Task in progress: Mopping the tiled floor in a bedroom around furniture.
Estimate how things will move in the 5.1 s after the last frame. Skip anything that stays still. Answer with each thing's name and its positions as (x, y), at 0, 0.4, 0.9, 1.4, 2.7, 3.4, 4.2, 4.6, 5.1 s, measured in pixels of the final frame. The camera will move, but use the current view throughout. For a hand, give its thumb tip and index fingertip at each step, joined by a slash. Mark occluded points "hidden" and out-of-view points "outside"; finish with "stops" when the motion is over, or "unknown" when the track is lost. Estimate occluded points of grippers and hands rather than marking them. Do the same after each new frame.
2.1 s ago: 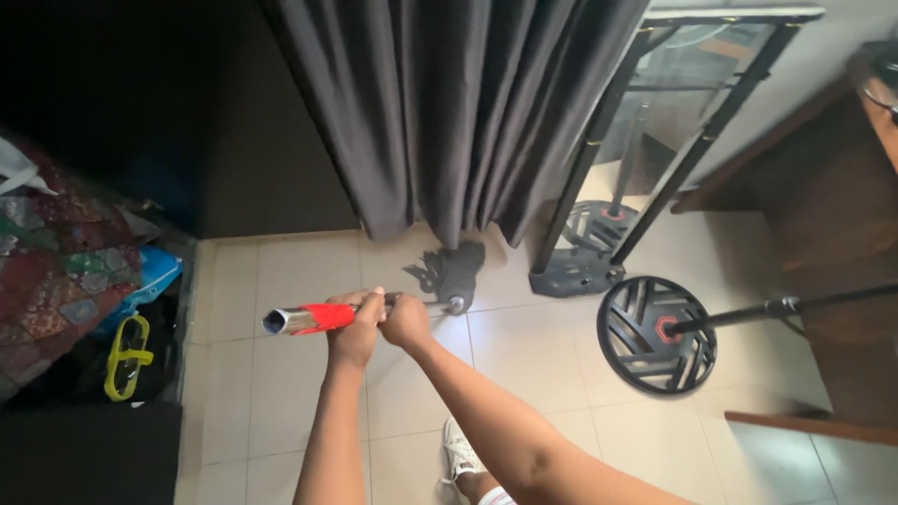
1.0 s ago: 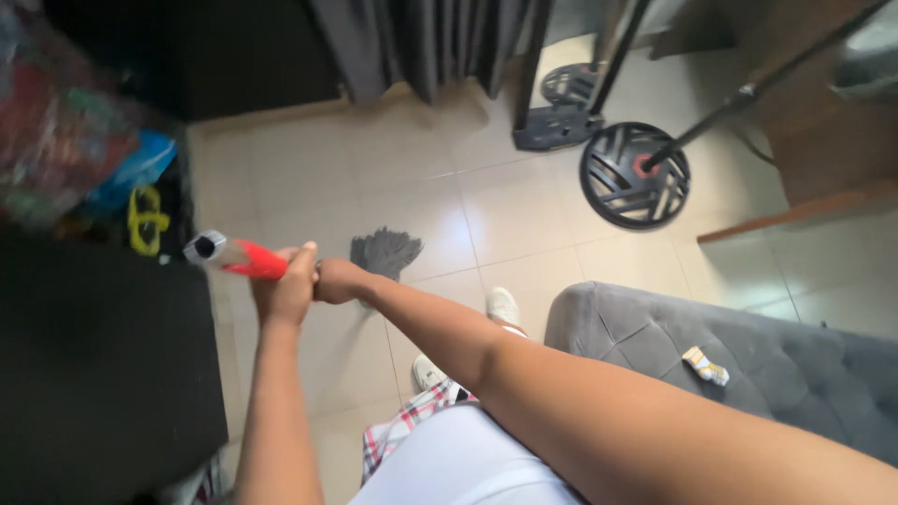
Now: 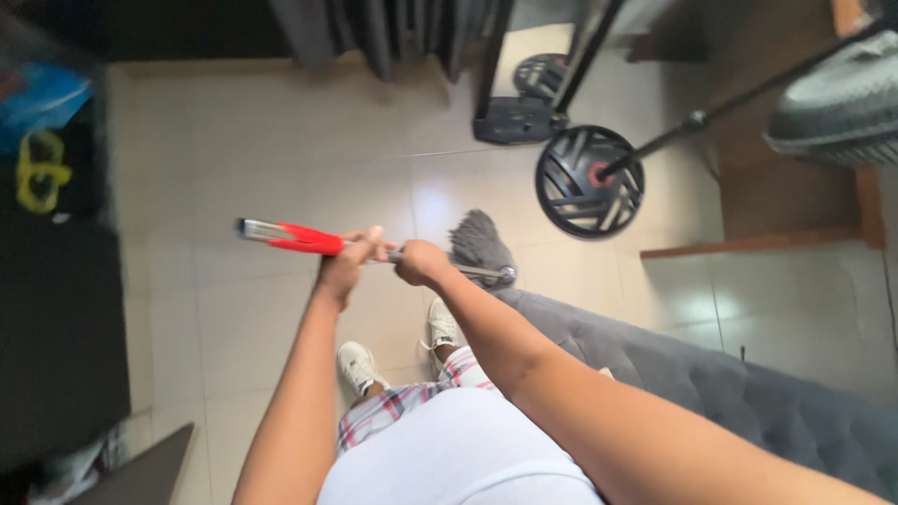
string mop with red-grip metal handle: (394, 255) (466, 267) (316, 251) (167, 276) (454, 179) (361, 200) (91, 320) (116, 293) (253, 188)
left hand: (376, 230)/(379, 257) (465, 259)/(463, 271) (292, 252)/(292, 270) (112, 271)/(131, 297) (454, 143)/(454, 165) (351, 165)/(341, 197) (17, 306)/(46, 341) (35, 290)/(63, 315) (215, 194)/(228, 195)
right hand: (402, 268)/(408, 268) (454, 258)/(467, 261) (315, 244)/(327, 248) (170, 294)/(181, 274) (446, 196)/(451, 195) (354, 206)/(361, 204) (111, 340)/(121, 332) (146, 305)/(148, 297) (281, 201)/(279, 200)

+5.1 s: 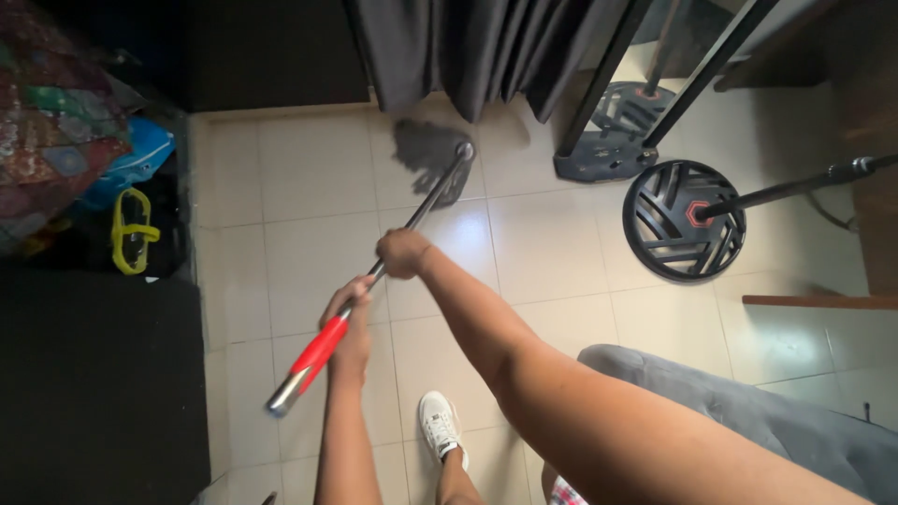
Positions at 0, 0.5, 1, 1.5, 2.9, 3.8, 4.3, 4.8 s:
string mop with red-grip metal handle: (380, 265) (402, 254) (372, 229) (412, 254) (556, 203) (446, 62) (394, 111) (453, 107)
left hand: (363, 288)/(370, 284) (396, 248)/(400, 263) (356, 220)/(363, 249) (410, 253)/(417, 275) (607, 169)/(576, 197) (464, 22)/(451, 41) (373, 47)/(388, 85) (426, 71)/(438, 97)
right hand: (396, 270)/(391, 268) (385, 267)/(387, 256) (364, 235)/(371, 239) (400, 270)/(404, 262) (524, 207)/(519, 209) (423, 97)/(433, 92) (391, 144)/(383, 132) (464, 132)/(453, 130)

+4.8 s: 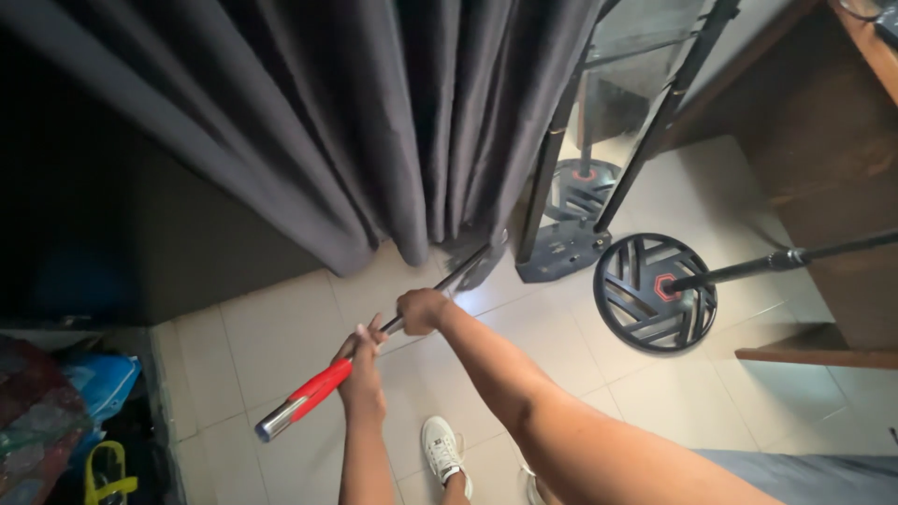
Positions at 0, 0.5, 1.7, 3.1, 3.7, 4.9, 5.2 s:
string mop with red-grip metal handle: (396, 323) (414, 283) (371, 329) (672, 430) (653, 458) outside outside
left hand: (359, 330)/(376, 345) (376, 279)/(396, 277) (338, 302)/(350, 326) (713, 424)/(693, 448) (733, 496)/outside outside outside
right hand: (414, 326)/(404, 320) (429, 284)/(428, 284) (365, 338)/(379, 335) (639, 421)/(638, 419) (600, 421)/(606, 424) (634, 466)/(653, 436) (701, 466)/(718, 439)

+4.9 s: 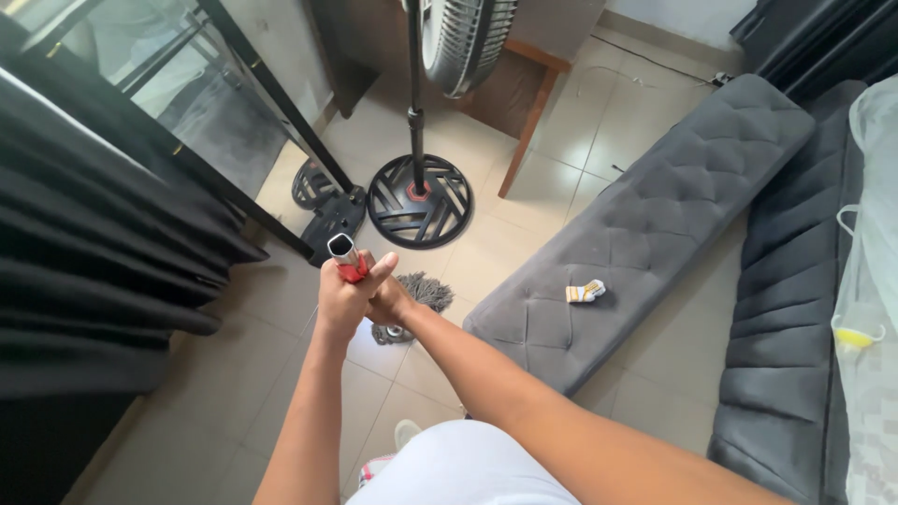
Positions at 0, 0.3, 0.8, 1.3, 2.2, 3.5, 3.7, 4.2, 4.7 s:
string mop with red-grip metal handle: (373, 290) (402, 257) (493, 226) (480, 205) (465, 127) (441, 130) (444, 147) (456, 219) (394, 308)
left hand: (393, 259)/(364, 285) (431, 222)/(405, 243) (503, 220)/(491, 227) (498, 182)/(485, 193) (490, 81)/(467, 95) (456, 72)/(442, 87) (460, 92)/(442, 105) (471, 174)/(459, 193) (394, 260)/(389, 287)
right hand: (350, 301)/(347, 273) (380, 265)/(378, 241) (472, 240)/(475, 238) (465, 218)/(472, 217) (449, 139)/(457, 143) (432, 159)/(442, 165) (436, 170)/(445, 173) (428, 242)/(436, 225) (377, 318)/(389, 328)

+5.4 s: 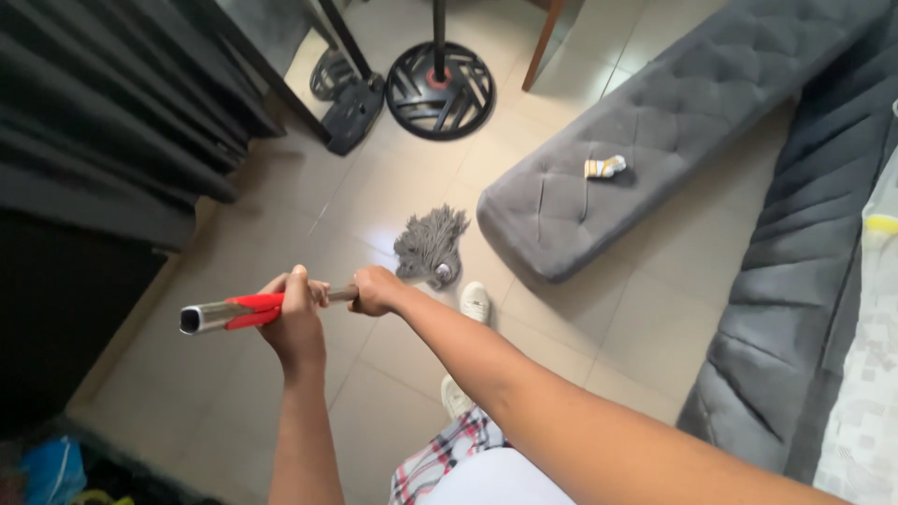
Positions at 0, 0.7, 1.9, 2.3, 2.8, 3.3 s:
string mop with red-grip metal handle: (348, 293) (442, 341) (632, 362) (727, 371) (751, 334) (704, 283)
left hand: (298, 272)/(312, 295) (400, 323)/(406, 354) (663, 354)/(658, 378) (797, 386)/(772, 392) (855, 357)/(825, 353) (831, 283)/(803, 287)
right hand: (352, 306)/(358, 303) (439, 350)/(443, 343) (594, 358)/(599, 353) (677, 357)/(678, 358) (704, 308)/(703, 312) (625, 279)/(631, 262)

